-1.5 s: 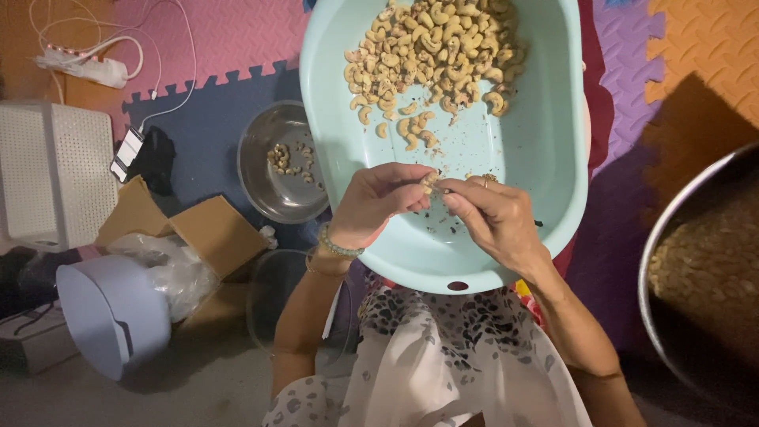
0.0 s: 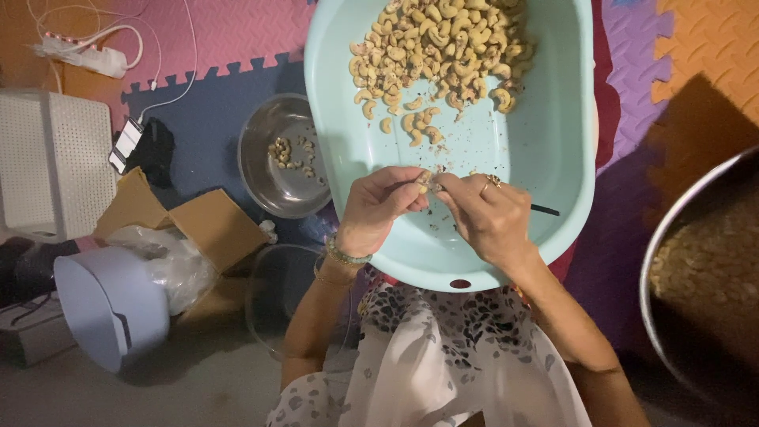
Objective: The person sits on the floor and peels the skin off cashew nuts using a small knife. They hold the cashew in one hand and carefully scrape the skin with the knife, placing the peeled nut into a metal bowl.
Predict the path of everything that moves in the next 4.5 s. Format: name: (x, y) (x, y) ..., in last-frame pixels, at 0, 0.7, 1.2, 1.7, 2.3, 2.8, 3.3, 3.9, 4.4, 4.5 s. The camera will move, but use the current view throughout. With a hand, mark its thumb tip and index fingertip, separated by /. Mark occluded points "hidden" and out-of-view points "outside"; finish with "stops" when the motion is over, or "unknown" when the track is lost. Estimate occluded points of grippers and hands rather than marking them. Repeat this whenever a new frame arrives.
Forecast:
small black-handled knife: (491, 196) (483, 193) (489, 194) (475, 196) (478, 193) (487, 190) (473, 194) (485, 193) (478, 194) (478, 194)

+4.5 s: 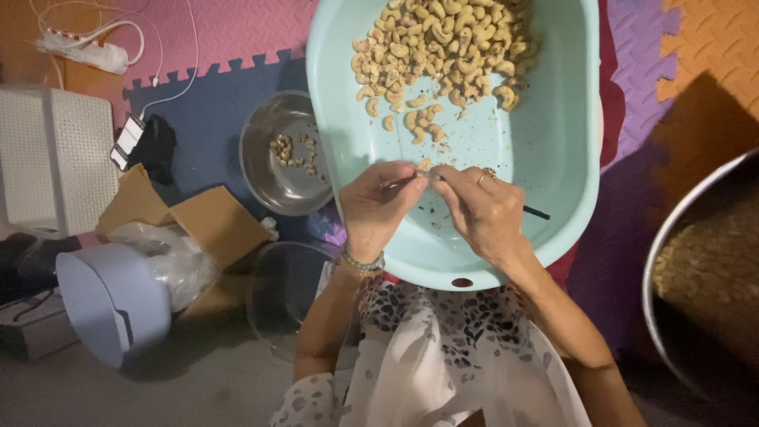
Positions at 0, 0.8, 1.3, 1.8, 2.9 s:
right hand: (438, 178)/(434, 174) (450, 167)/(440, 160) (437, 183)/(429, 177) stops

